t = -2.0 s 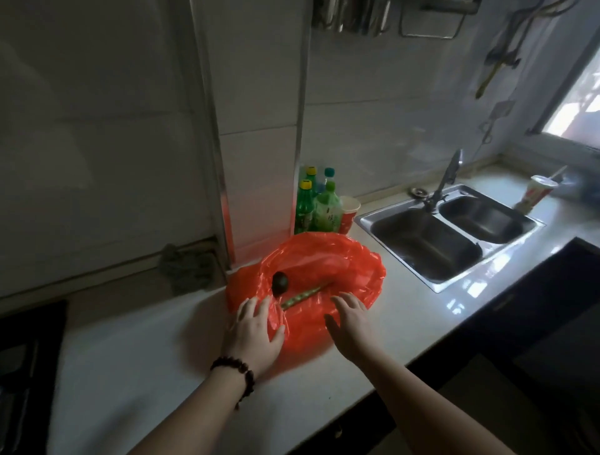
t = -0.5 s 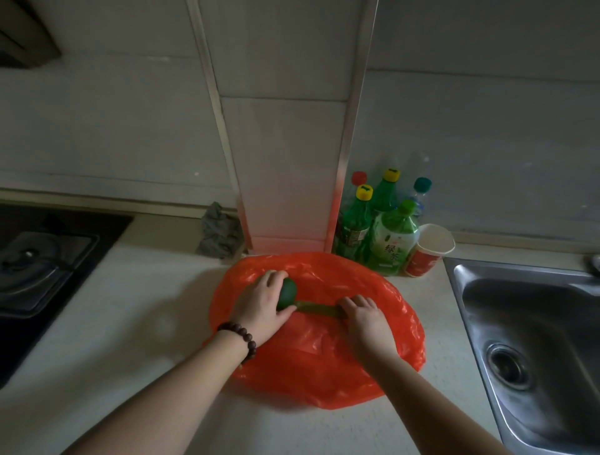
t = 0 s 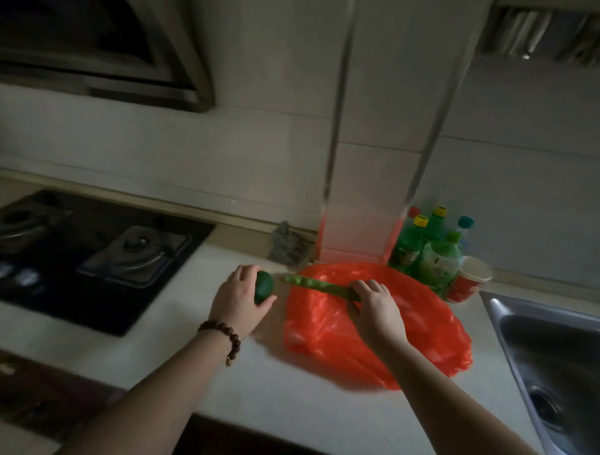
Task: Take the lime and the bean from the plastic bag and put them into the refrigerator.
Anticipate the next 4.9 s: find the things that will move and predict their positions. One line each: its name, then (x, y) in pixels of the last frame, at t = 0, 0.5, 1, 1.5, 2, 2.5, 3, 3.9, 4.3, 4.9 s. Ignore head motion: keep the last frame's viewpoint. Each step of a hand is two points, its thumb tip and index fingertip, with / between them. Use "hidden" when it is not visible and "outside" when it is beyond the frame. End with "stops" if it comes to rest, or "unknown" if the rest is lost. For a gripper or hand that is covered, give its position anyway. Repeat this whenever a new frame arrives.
dark green lime: (262, 286) outside outside outside hidden hidden hidden hidden hidden hidden
long green bean pod: (321, 286) outside outside outside outside outside outside outside outside outside
left hand: (277, 296)/(262, 270) outside outside outside unknown
right hand: (346, 300)/(348, 289) outside outside outside outside outside outside outside outside outside

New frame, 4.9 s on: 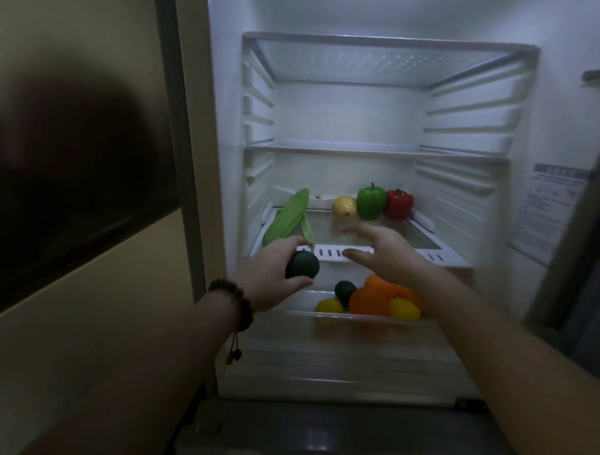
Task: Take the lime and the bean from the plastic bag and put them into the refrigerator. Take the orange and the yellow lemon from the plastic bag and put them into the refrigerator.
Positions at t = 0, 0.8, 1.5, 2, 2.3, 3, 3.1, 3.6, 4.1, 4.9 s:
dark green lime: (302, 265) (321, 293) (314, 305) (314, 305) (314, 305) hidden hidden hidden hidden hidden
left hand: (313, 277)/(311, 242) (322, 296)/(312, 283) (376, 284)/(365, 276) (484, 340)/(463, 284) outside unknown
right hand: (341, 250)/(340, 227) (383, 311)/(391, 318) (384, 313)/(397, 325) (523, 381)/(531, 355) outside unknown

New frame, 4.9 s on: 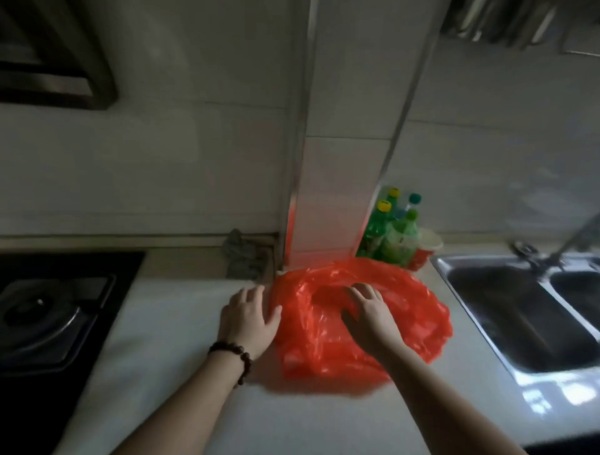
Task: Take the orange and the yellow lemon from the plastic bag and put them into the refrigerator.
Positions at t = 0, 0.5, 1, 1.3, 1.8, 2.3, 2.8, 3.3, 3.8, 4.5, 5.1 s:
orange: hidden hidden (317, 318) (317, 318) (305, 336) (298, 329) (298, 322) (266, 295) (70, 419) hidden hidden
round yellow lemon: hidden hidden (334, 273) (334, 273) (334, 273) (334, 273) (318, 274) (317, 251) (150, 388) hidden hidden
red plastic bag: (356, 321) (363, 317) (347, 330) (351, 327) (356, 320) (356, 320) (356, 320) (356, 320) (356, 320) hidden hidden
left hand: (280, 303)/(262, 284) (329, 314)/(285, 290) (289, 325)/(273, 311) (284, 307)/(256, 305) (322, 339)/(286, 325) (315, 338)/(277, 304) (310, 324)/(281, 304) (284, 303)/(251, 281) (118, 406)/(25, 396) unknown
right hand: (343, 308)/(344, 286) (320, 297)/(299, 269) (296, 292)/(278, 286) (291, 287)/(277, 282) (316, 313)/(297, 308) (311, 313)/(282, 276) (302, 307)/(282, 279) (292, 284)/(278, 246) (149, 388)/(134, 310) unknown

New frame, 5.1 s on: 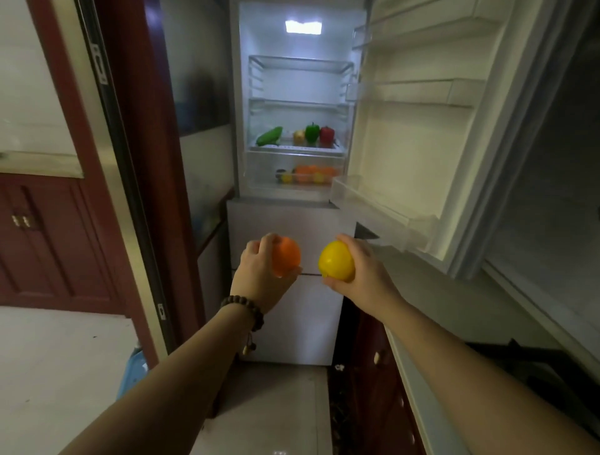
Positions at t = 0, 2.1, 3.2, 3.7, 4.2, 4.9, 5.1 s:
orange: (283, 255) (307, 180) (301, 170) stops
round yellow lemon: (337, 261) (326, 173) stops
left hand: (300, 266)/(276, 234) (304, 172)/(312, 169) (304, 148)/(308, 139) (285, 142)/(279, 133) (287, 158)/(254, 150) (289, 160)/(259, 152) (289, 160)/(261, 153)
right hand: (322, 278)/(338, 233) (319, 168)/(319, 159) (308, 145)/(314, 140) (300, 153)/(313, 144) (297, 164)/(329, 157) (294, 166)/(323, 160) (293, 162)/(324, 160)

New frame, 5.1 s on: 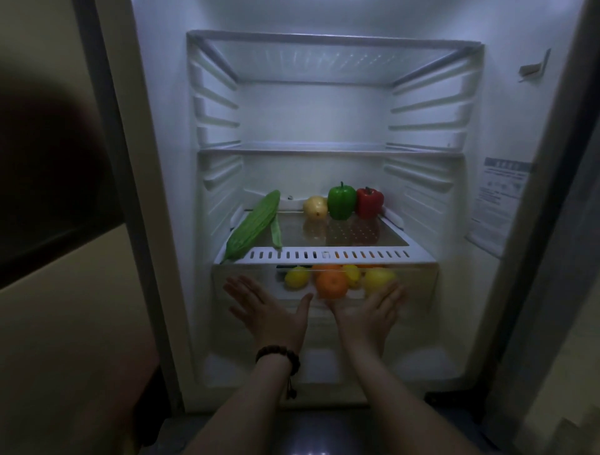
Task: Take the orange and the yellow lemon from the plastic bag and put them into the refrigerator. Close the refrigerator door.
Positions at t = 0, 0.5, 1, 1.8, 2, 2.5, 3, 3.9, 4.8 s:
refrigerator door: (572, 366) (572, 366) (572, 366) (572, 366) (572, 366) outside outside (505, 295) (347, 202)
left hand: (312, 290)/(239, 278) (304, 292)/(243, 273) (303, 343)/(262, 297) unknown
right hand: (323, 293)/(397, 282) (328, 291)/(393, 279) (364, 338)/(400, 299) unknown

